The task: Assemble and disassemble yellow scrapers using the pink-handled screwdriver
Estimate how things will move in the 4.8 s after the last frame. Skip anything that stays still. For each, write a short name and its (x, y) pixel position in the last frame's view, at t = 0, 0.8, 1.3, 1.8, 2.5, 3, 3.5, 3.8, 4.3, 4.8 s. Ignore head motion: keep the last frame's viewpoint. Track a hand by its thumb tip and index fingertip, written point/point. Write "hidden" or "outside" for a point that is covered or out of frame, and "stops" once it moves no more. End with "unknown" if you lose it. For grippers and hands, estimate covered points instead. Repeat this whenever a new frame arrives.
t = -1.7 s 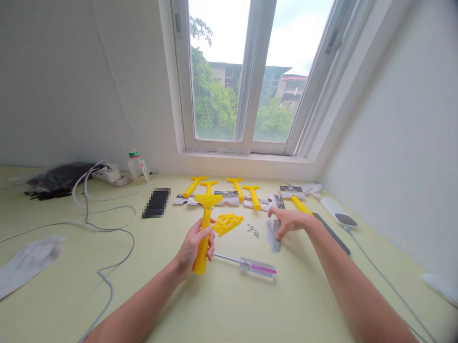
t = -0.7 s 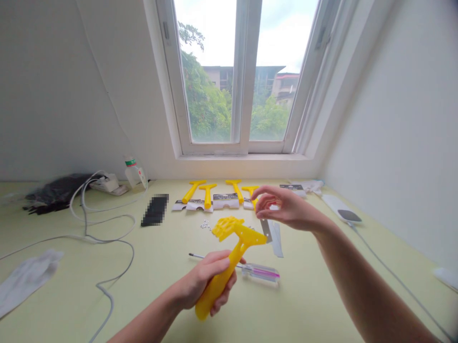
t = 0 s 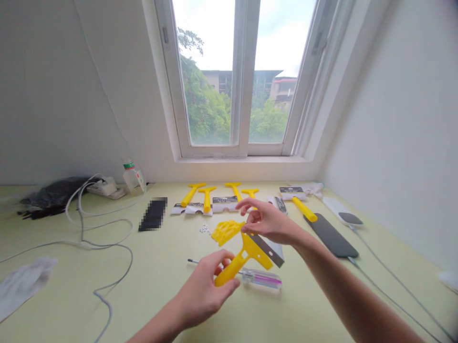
yellow scraper handle: (233, 268) (227, 261) (226, 262) (224, 264) (221, 273) (220, 281) (217, 282) (214, 285) (214, 286) (204, 265)
metal scraper blade: (267, 250) (248, 237) (245, 235) (244, 234) (242, 236) (240, 238) (238, 236) (236, 235) (236, 236) (214, 224)
left hand: (237, 279)/(236, 265) (232, 268)/(232, 259) (232, 270)/(230, 262) (232, 271)/(227, 263) (234, 274)/(226, 263) (237, 268)/(233, 250) (235, 267)/(235, 253) (235, 266)/(235, 257) (235, 266)/(235, 256) (221, 246)/(216, 241)
right hand: (243, 230)/(236, 213) (239, 223)/(236, 213) (240, 230)/(237, 223) (240, 230)/(237, 227) (237, 231)/(240, 235) (235, 233)/(235, 236) (238, 232)/(232, 226) stops

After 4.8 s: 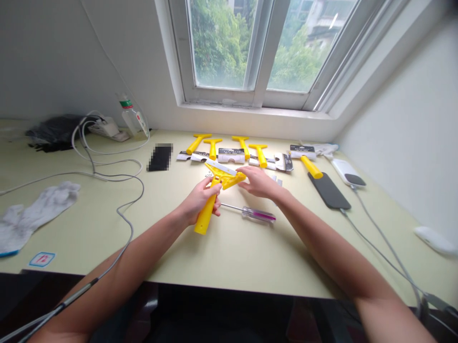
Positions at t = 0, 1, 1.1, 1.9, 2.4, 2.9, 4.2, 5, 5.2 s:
yellow scraper handle: (210, 200) (215, 206) (215, 207) (217, 212) (217, 214) (217, 214) (209, 223) stops
metal scraper blade: (221, 168) (228, 172) (228, 172) (234, 176) (236, 174) (236, 174) (231, 185) (233, 188) (235, 189)
yellow clamp plate: (237, 178) (252, 164) (255, 164) (245, 171) (237, 180) (237, 180) (229, 191) (231, 194) (232, 195)
left hand: (227, 186)/(222, 183) (232, 191)/(228, 188) (233, 192)/(229, 188) (238, 196)/(234, 190) (239, 199)/(236, 189) (239, 199)/(239, 191) (234, 188)/(229, 194) (236, 192)/(233, 199) (239, 195)/(234, 198)
right hand: (240, 182)/(236, 176) (259, 164)/(252, 163) (259, 167)/(250, 163) (246, 175)/(241, 170) (239, 179)/(240, 177) (237, 178)/(240, 178) (233, 184)/(232, 189) (236, 189)/(234, 193) (238, 189)/(237, 192)

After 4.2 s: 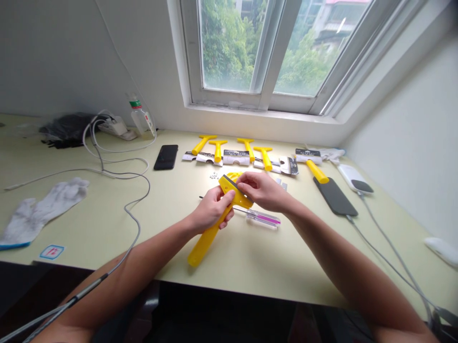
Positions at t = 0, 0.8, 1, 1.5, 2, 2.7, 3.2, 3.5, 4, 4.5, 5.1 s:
yellow scraper handle: (215, 224) (214, 225) (215, 225) (214, 225) (214, 225) (214, 227) (215, 224) (216, 224) (216, 224) (212, 218) (187, 188)
metal scraper blade: (237, 187) (239, 190) (241, 191) (242, 192) (241, 193) (242, 195) (240, 190) (240, 189) (238, 188) (227, 179) (187, 152)
yellow clamp plate: (235, 192) (237, 196) (238, 196) (239, 197) (238, 198) (239, 198) (236, 195) (236, 195) (235, 192) (224, 184) (186, 158)
left hand: (240, 190)/(234, 196) (242, 194)/(238, 200) (245, 197)/(239, 200) (245, 198)/(239, 201) (244, 198)/(240, 201) (245, 200)/(240, 203) (242, 194)/(238, 198) (242, 195)/(236, 198) (240, 192)/(233, 197) (233, 184)/(223, 189) (196, 157)/(189, 162)
right hand: (239, 186)/(238, 190) (242, 191)/(240, 194) (243, 191)/(243, 194) (244, 192)/(246, 195) (244, 194)/(243, 197) (246, 195)/(244, 197) (247, 193)/(241, 188) (246, 195)/(238, 186) (246, 189)/(239, 182) (262, 188)/(258, 187) (233, 179)/(231, 182)

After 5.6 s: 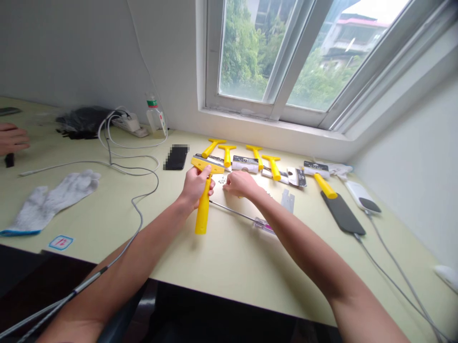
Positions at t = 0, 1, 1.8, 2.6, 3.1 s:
yellow scraper handle: (205, 196) (203, 195) (218, 219) (218, 221) (233, 201)
metal scraper blade: (209, 161) (208, 161) hidden hidden (253, 190)
yellow clamp plate: (208, 167) (207, 167) (238, 189) (238, 189) (247, 193)
left hand: (215, 164)/(209, 169) (214, 163)/(208, 169) (249, 195)/(241, 195) (249, 196)/(245, 189) (241, 201)/(245, 192)
right hand: (227, 186)/(231, 189) (225, 185)/(226, 187) (237, 188)/(238, 190) (234, 187)/(230, 176) (242, 183)/(243, 170)

